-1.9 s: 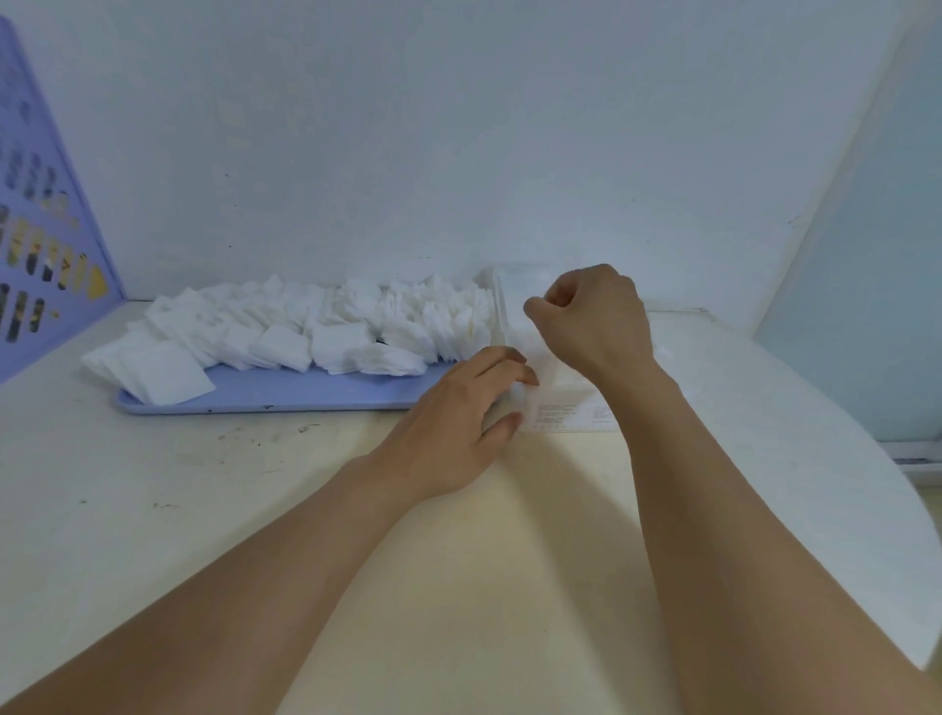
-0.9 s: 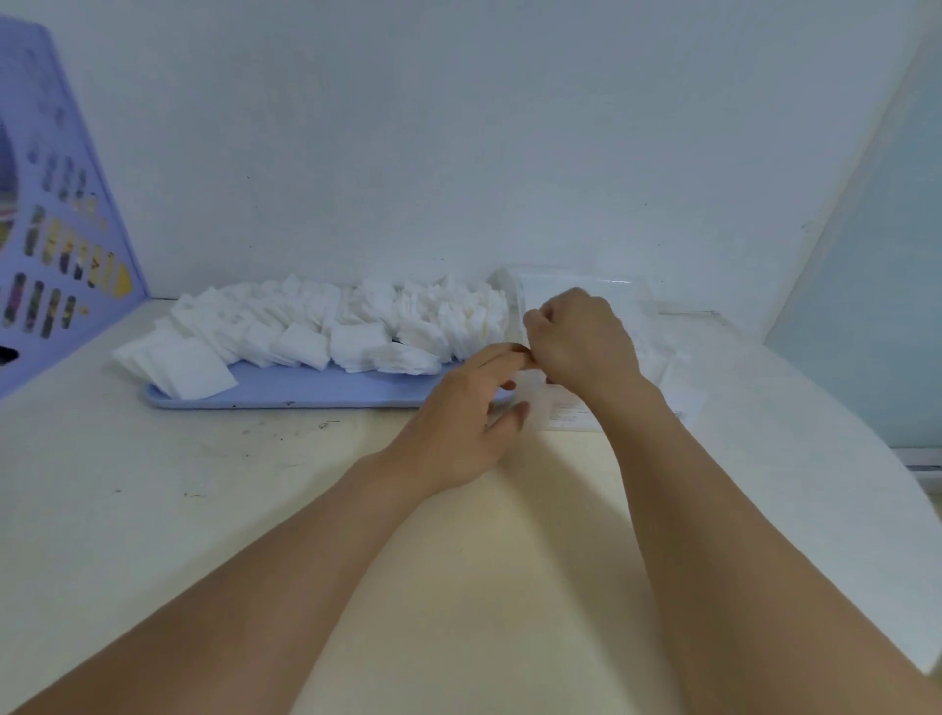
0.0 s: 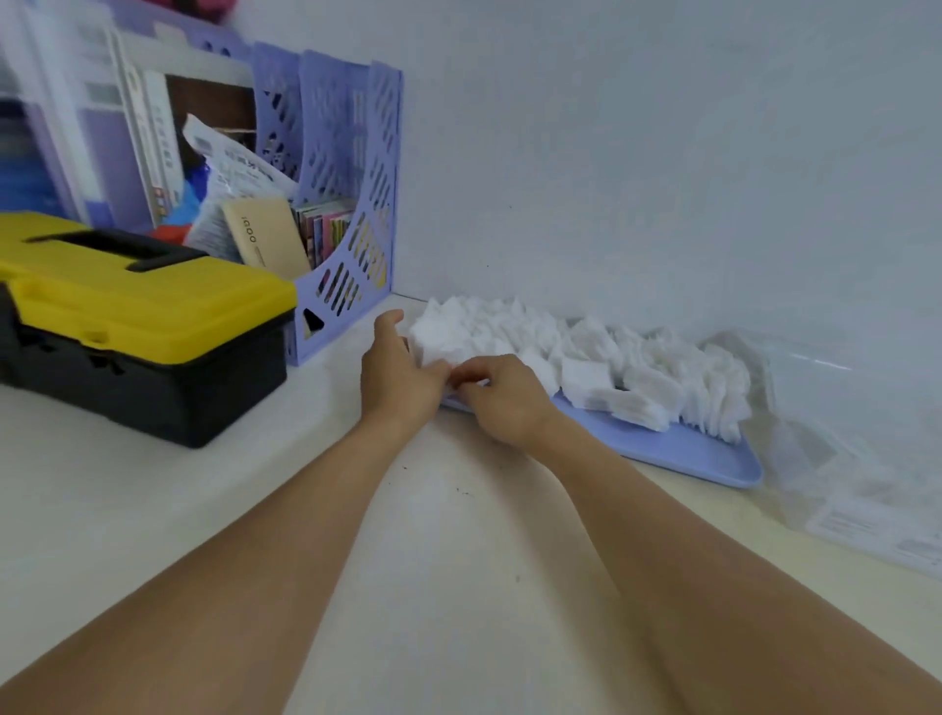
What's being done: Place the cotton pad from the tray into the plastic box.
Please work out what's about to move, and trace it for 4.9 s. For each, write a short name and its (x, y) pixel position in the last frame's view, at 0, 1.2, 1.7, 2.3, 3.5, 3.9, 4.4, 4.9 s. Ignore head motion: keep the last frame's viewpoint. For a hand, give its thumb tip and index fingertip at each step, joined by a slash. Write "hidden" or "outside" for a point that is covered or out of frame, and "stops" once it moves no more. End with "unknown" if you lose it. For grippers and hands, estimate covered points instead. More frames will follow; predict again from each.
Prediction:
stack of white cotton pads: (439, 343) (816, 439) (769, 431) (758, 409) (800, 422) (823, 437) (800, 428) outside
left hand: (448, 361)/(404, 312) (763, 372)/(801, 403) (699, 358)/(766, 402) (707, 370)/(745, 388) (729, 371)/(798, 390) (747, 364)/(816, 411) (801, 416)/(771, 400) (840, 495)/(800, 415)
right hand: (473, 390)/(449, 385) (758, 437)/(781, 401) (722, 471)/(752, 373) (751, 436)/(771, 427) (753, 437)/(780, 354) (756, 428)/(772, 405) (753, 445)/(760, 383) (922, 382)/(905, 400)

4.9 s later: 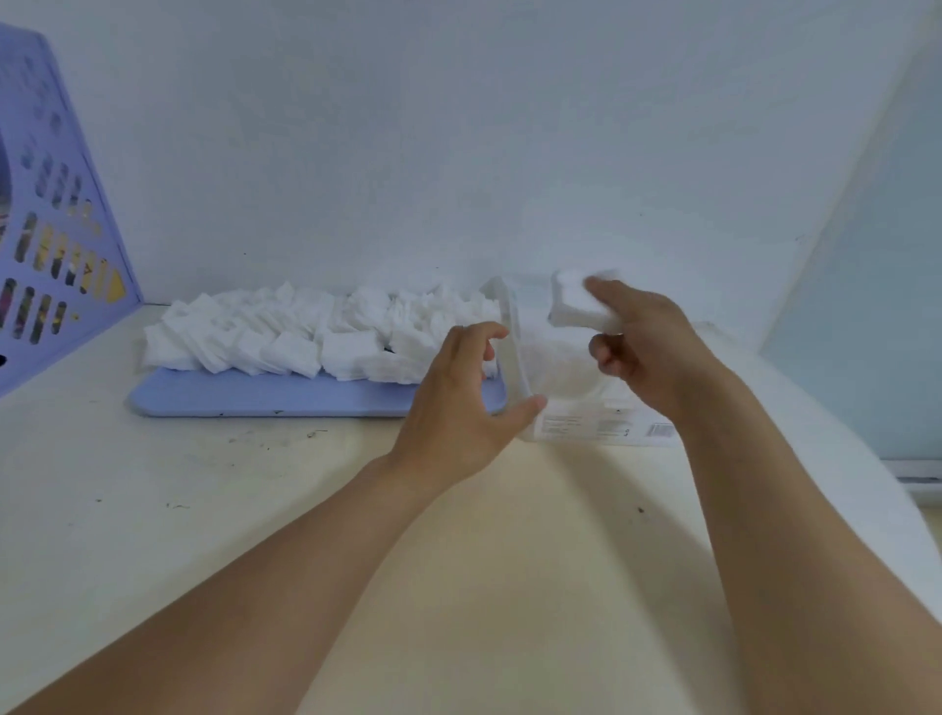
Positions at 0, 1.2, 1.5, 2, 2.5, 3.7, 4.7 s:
thick stack of white cotton pads: hidden (388, 366) (388, 366) (417, 352) (407, 347) (430, 339) (393, 331)
left hand: (542, 400)/(505, 338) (546, 411)/(538, 404) (508, 366)/(483, 377) (431, 374)/(402, 336) (384, 354)/(396, 341) (449, 346)/(424, 314) (354, 319)/(345, 287)
right hand: (583, 287)/(581, 305) (547, 383)/(549, 371) (511, 340)/(525, 345) (479, 361)/(466, 313) (451, 344)/(473, 340) (479, 321)/(483, 323) (433, 365)/(424, 346)

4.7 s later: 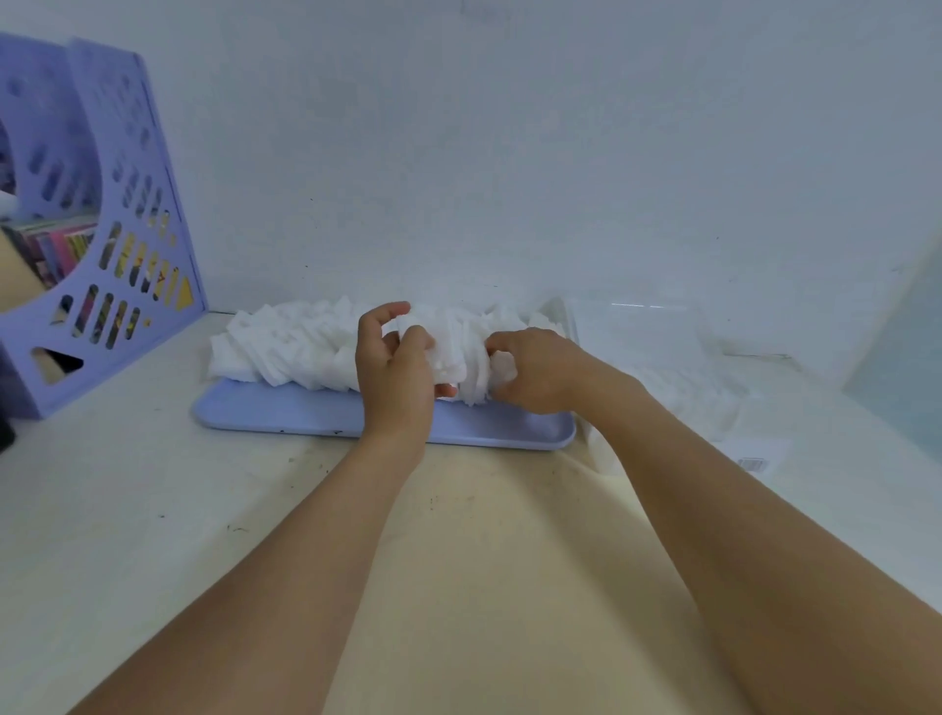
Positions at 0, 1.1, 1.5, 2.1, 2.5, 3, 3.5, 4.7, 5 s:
thick stack of white cotton pads: (458, 354) (505, 335) (532, 346) (558, 386) (575, 392) (578, 388) (576, 379) (591, 388) (577, 380)
left hand: (418, 340)/(410, 306) (479, 341)/(482, 333) (502, 353)/(520, 341) (517, 373)/(531, 386) (530, 361)/(517, 404) (537, 366)/(527, 405) (543, 369)/(560, 380) (542, 363)/(550, 379) (539, 374)/(561, 383)
right hand: (493, 390)/(484, 370) (536, 336)/(508, 293) (566, 343)/(525, 303) (594, 390)/(571, 375) (603, 389)/(575, 378) (604, 385)/(577, 366) (602, 383)/(584, 355) (638, 382)/(618, 365) (595, 372)/(594, 329)

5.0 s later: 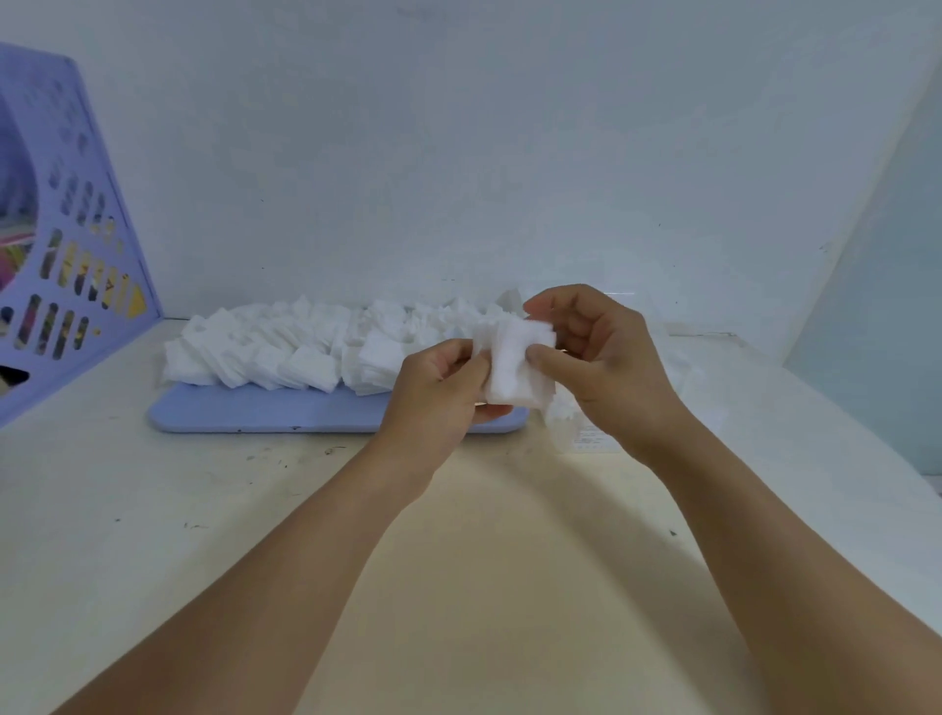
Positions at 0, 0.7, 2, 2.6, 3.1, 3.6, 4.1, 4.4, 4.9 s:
thick stack of white cotton pads: (515, 361) (511, 359) (490, 415) (498, 409) (503, 410) (527, 363) (672, 378) (649, 383) hidden
left hand: (486, 360)/(507, 367) (502, 330)/(546, 347) (530, 405)/(540, 390) (505, 321)/(555, 371) (510, 437)/(545, 400) (520, 365)/(525, 325) (572, 432)/(590, 393) (556, 424)/(585, 406) (573, 436)/(574, 411)
right hand: (537, 355)/(533, 313) (469, 413)/(492, 306) (463, 466)/(454, 338) (466, 488)/(461, 328) (507, 413)/(473, 368) (519, 348)/(520, 290) (646, 360)/(673, 354) (633, 391)/(677, 376) (648, 399)/(708, 362)

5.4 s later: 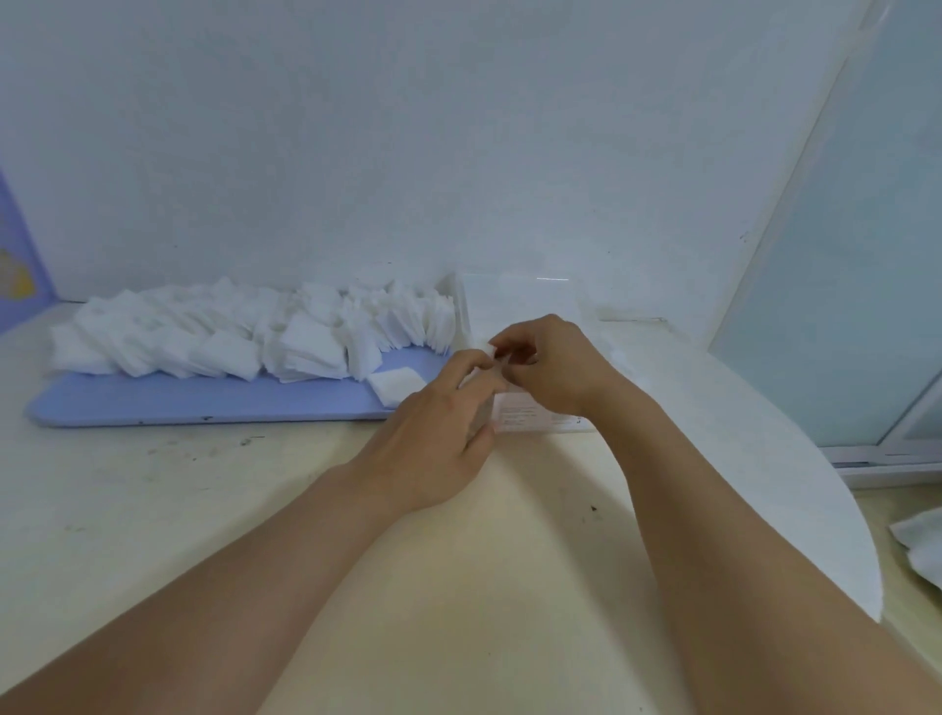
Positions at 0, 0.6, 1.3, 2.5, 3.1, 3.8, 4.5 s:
small stack of white cotton pads: (396, 385) (396, 385) (344, 282) (317, 294) (274, 286) (211, 315) (316, 303)
left hand: (492, 420)/(507, 382) (313, 309)/(324, 298) (322, 286)/(304, 283) (295, 306)/(302, 295) (259, 278)/(274, 271) (184, 317)/(186, 320) (281, 308)/(292, 310)
right hand: (513, 362)/(490, 352) (444, 336)/(432, 344) (350, 301)/(345, 288) (317, 294)/(313, 300) (268, 269)/(288, 235) (315, 355)/(319, 346) (322, 311)/(319, 313)

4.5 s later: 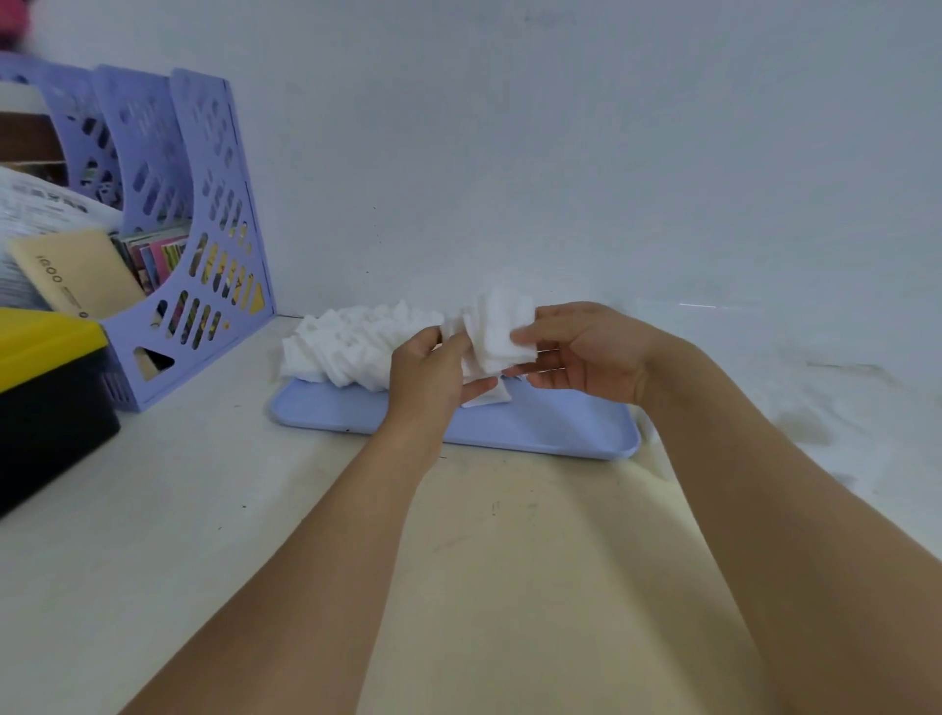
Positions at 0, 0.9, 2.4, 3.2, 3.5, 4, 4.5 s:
small stack of white cotton pads: (497, 332) (499, 327) (500, 334) (502, 331) (613, 352) (768, 415) (725, 413)
left hand: (471, 336)/(478, 337) (468, 310)/(487, 318) (462, 323)/(482, 329) (498, 336)/(500, 318) (601, 365)/(570, 316) (718, 512)/(734, 438) (707, 509)/(728, 439)
right hand: (511, 341)/(500, 341) (510, 336)/(499, 336) (509, 347)/(509, 331) (470, 325)/(477, 315) (599, 358)/(599, 356) (739, 401)/(808, 413) (727, 426)/(778, 401)

